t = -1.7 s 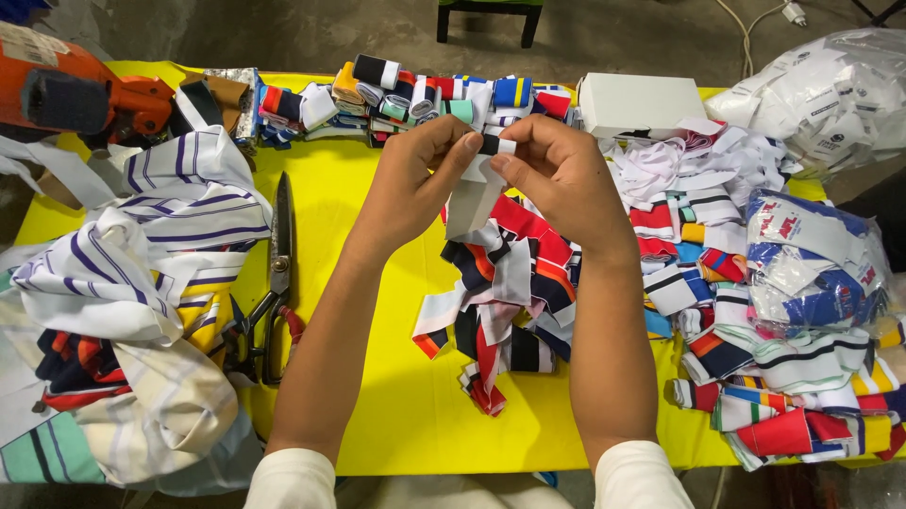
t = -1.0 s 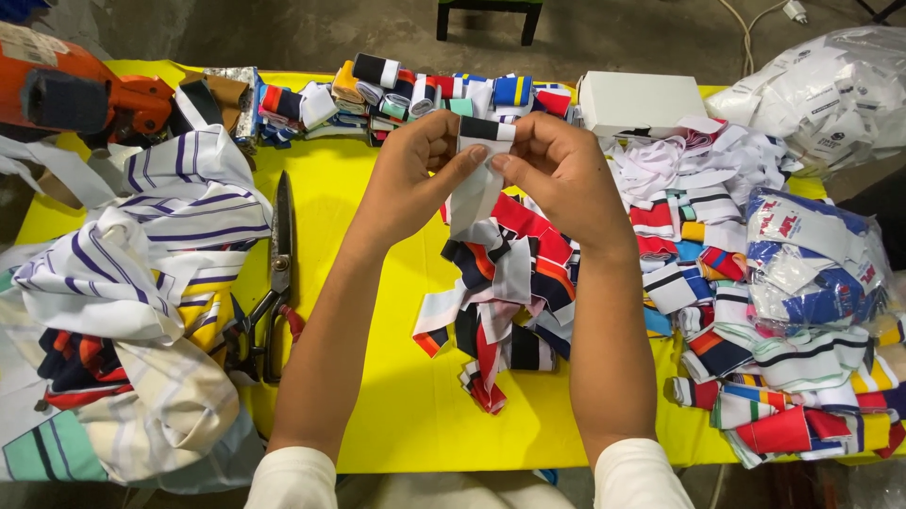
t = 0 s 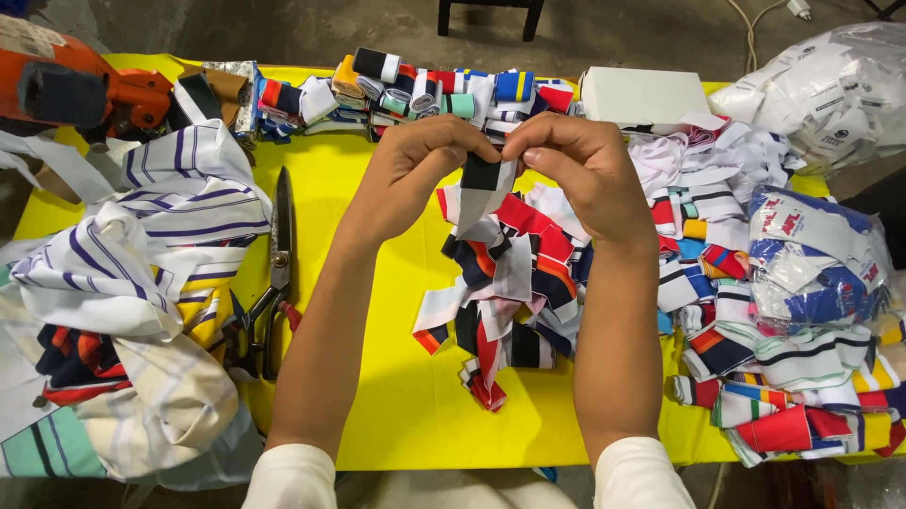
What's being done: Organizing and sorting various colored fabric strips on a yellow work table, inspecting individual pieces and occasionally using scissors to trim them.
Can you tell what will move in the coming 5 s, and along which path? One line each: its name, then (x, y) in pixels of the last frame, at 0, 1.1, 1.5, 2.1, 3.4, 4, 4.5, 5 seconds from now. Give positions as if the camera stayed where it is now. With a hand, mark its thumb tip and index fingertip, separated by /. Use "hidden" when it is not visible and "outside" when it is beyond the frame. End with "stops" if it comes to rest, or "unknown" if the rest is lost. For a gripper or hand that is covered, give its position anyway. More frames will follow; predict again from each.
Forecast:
black and white fabric strip: (483, 187) (573, 151) (561, 149) (530, 189) (498, 195) (494, 205) (490, 202) (494, 195)
left hand: (458, 150)/(501, 148) (507, 204)/(514, 150) (418, 177)/(421, 119) (494, 213)/(482, 145) (490, 164)/(498, 140) (478, 160)/(504, 144) (481, 148)/(503, 141) (497, 167)/(494, 129)
right hand: (529, 152)/(507, 149) (697, 87)/(700, 80) (762, 102)/(765, 99) (544, 140)/(537, 127) (510, 154)/(499, 134) (530, 155)/(515, 144) (508, 157)/(503, 125) (512, 153)/(502, 140)

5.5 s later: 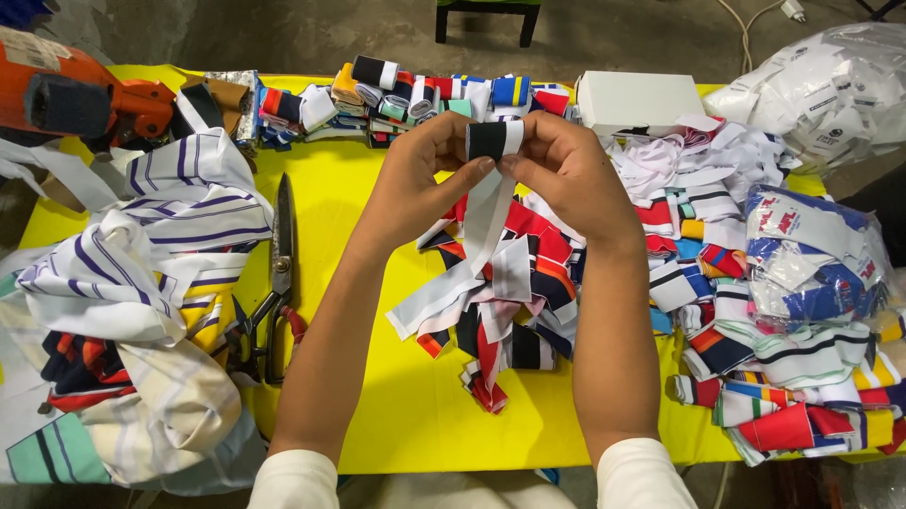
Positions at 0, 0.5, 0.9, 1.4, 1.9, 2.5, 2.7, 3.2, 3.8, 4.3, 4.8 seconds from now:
black and white fabric strip: (488, 198) (493, 211) (490, 209) (481, 201) (472, 198) (455, 173) (421, 154) (375, 138) (446, 166) (489, 182) (498, 179)
left hand: (486, 168)/(489, 138) (475, 166)/(502, 143) (488, 144)/(499, 133) (485, 134)/(482, 144) (476, 130)/(478, 128) (450, 116)/(446, 115) (367, 80)/(370, 85) (167, 79)/(182, 77) (451, 126)/(444, 116) (500, 157)/(496, 129) (491, 152)/(495, 134)
right hand: (499, 165)/(488, 132) (532, 152)/(509, 146) (509, 149)/(507, 130) (494, 144)/(494, 139) (513, 119)/(492, 83) (436, 187)/(432, 194) (438, 207)/(432, 201) (535, 193)/(541, 191) (496, 168)/(498, 120) (500, 157)/(492, 137) (517, 155)/(510, 133)

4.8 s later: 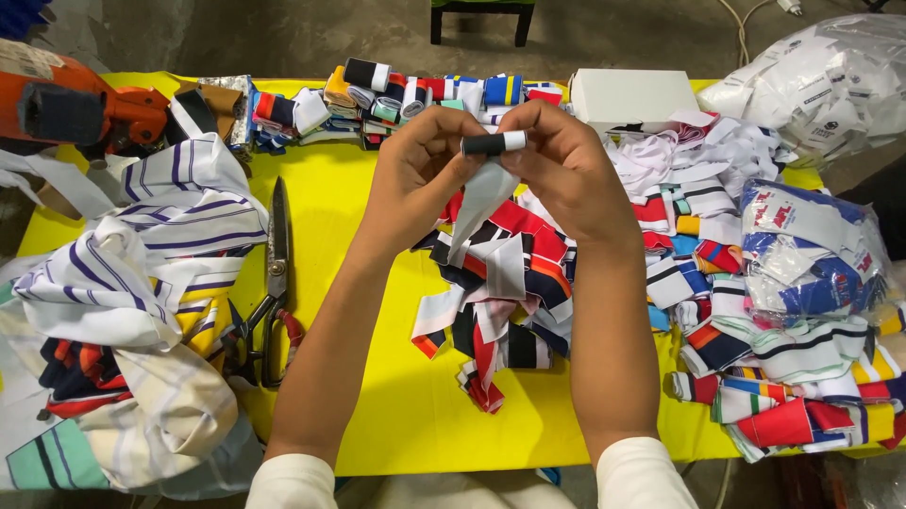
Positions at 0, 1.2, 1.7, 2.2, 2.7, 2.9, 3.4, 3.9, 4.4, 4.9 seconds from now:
black and white fabric strip: (487, 178) (504, 144) (497, 163) (492, 160) (488, 177) (485, 178) (480, 174) (466, 170) (470, 165) (432, 159)
left hand: (479, 151)/(483, 133) (498, 150)/(471, 84) (490, 147)/(484, 148) (489, 142)/(483, 121) (476, 144)/(492, 130) (457, 149)/(489, 134) (478, 136)/(476, 143) (462, 126)/(467, 120) (456, 126)/(461, 119) (407, 106)/(415, 105)
right hand: (506, 154)/(499, 131) (504, 129)/(521, 107) (509, 124)/(517, 97) (500, 140)/(491, 115) (504, 138)/(499, 124) (538, 131)/(504, 122) (490, 138)/(496, 119) (479, 139)/(473, 133) (509, 121)/(479, 94) (425, 177)/(414, 140)

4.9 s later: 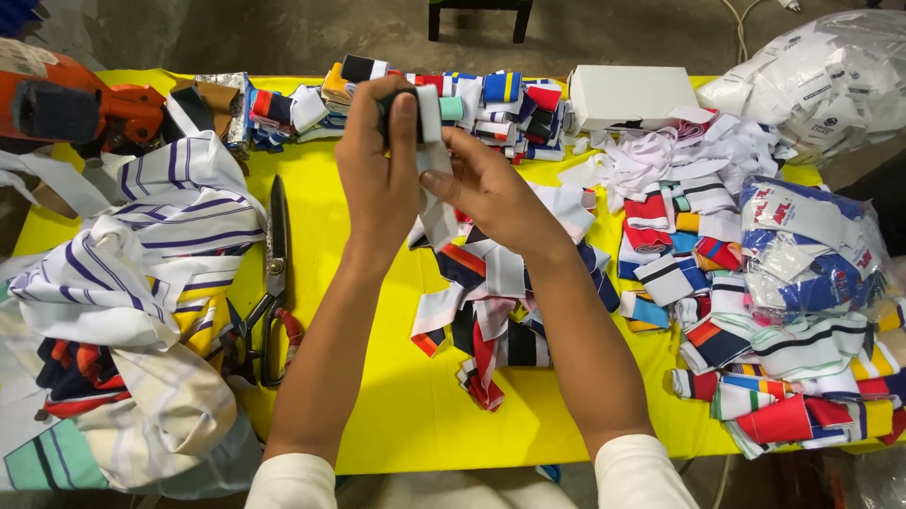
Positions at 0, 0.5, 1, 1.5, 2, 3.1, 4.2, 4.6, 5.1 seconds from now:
black and white fabric strip: (430, 156) (283, 165) (278, 148) (413, 140) (465, 163) (488, 181) (463, 158) (426, 147) (312, 148)
left hand: (405, 102)/(413, 100) (136, 106)/(141, 89) (140, 109)/(148, 90) (394, 94)/(400, 89) (459, 126)/(465, 109) (447, 146)/(484, 146) (448, 118)/(454, 115) (397, 98)/(405, 97) (197, 93)/(209, 78)
right hand: (423, 173)/(412, 136) (404, 255)/(407, 255) (461, 220)/(451, 221) (456, 157)/(451, 123) (464, 162)/(458, 136) (528, 127)/(502, 122) (456, 144)/(459, 90) (417, 186)/(406, 163) (397, 236)/(406, 247)

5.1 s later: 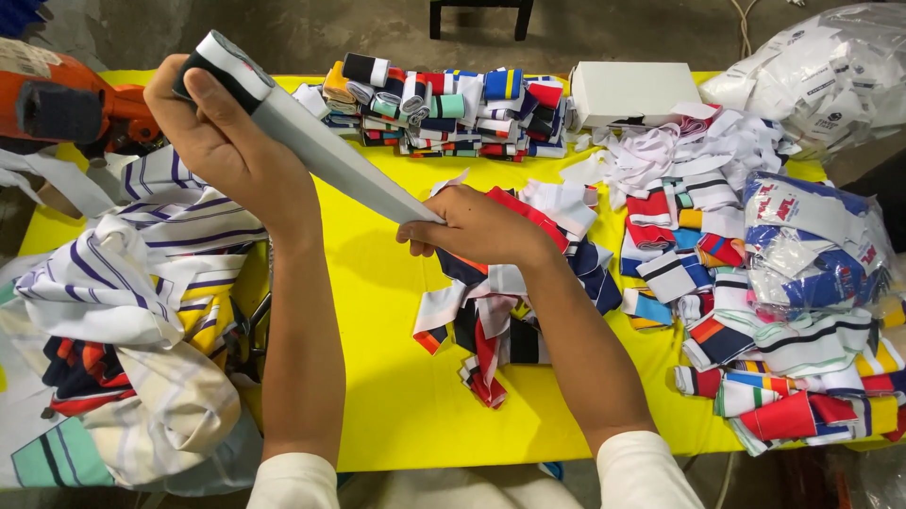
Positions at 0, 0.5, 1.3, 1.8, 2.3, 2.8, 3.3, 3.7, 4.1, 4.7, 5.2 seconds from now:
black and white fabric strip: (311, 144) (313, 133) (455, 152) (464, 159) (468, 157) (467, 178) (469, 158) (474, 150) (464, 129) (480, 133) (474, 161)
left hand: (196, 88)/(208, 74) (212, 79)/(230, 63) (444, 115)/(440, 102) (460, 122)/(460, 108) (467, 135)/(460, 112) (432, 141)/(454, 133) (462, 118)/(456, 136) (472, 125)/(472, 117) (452, 120)/(453, 111) (477, 131)/(472, 109) (447, 135)/(472, 122)
right hand: (397, 232)/(407, 244) (430, 229)/(416, 220) (453, 156)/(456, 141) (469, 140)/(460, 117) (483, 135)/(483, 106) (515, 146)/(486, 135) (486, 131)/(480, 99) (487, 119)/(479, 74) (465, 126)/(453, 110) (487, 116)/(483, 106) (518, 109)/(488, 116)

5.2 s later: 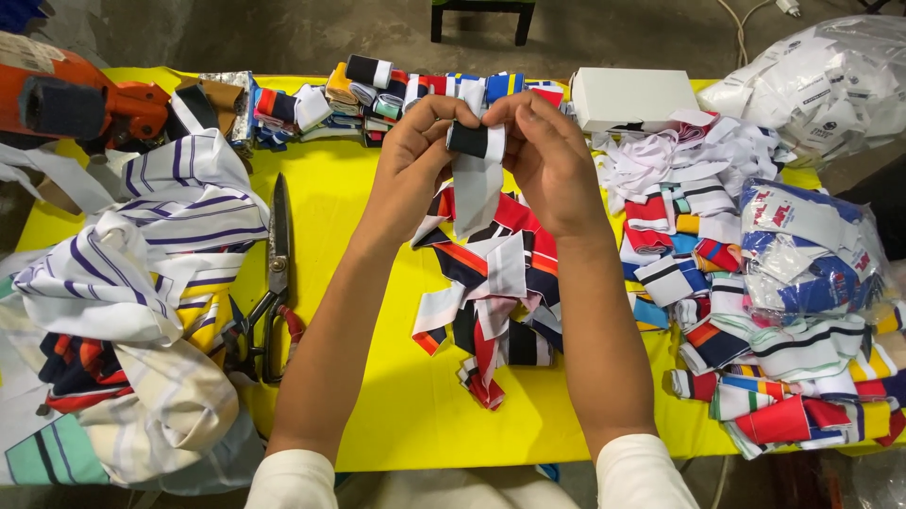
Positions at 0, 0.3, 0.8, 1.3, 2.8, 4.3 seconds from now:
black and white fabric strip: (476, 164) (478, 159) (467, 144) (480, 148) (480, 132) (474, 128)
left hand: (450, 138)/(474, 125) (464, 122)/(466, 104) (462, 121)/(451, 119) (473, 134)/(471, 120) (467, 135)/(477, 117) (470, 128)/(467, 126)
right hand: (520, 114)/(490, 120) (498, 134)/(494, 120) (470, 143)/(461, 120) (491, 139)/(488, 113) (486, 137)/(486, 118) (482, 125)/(478, 128)

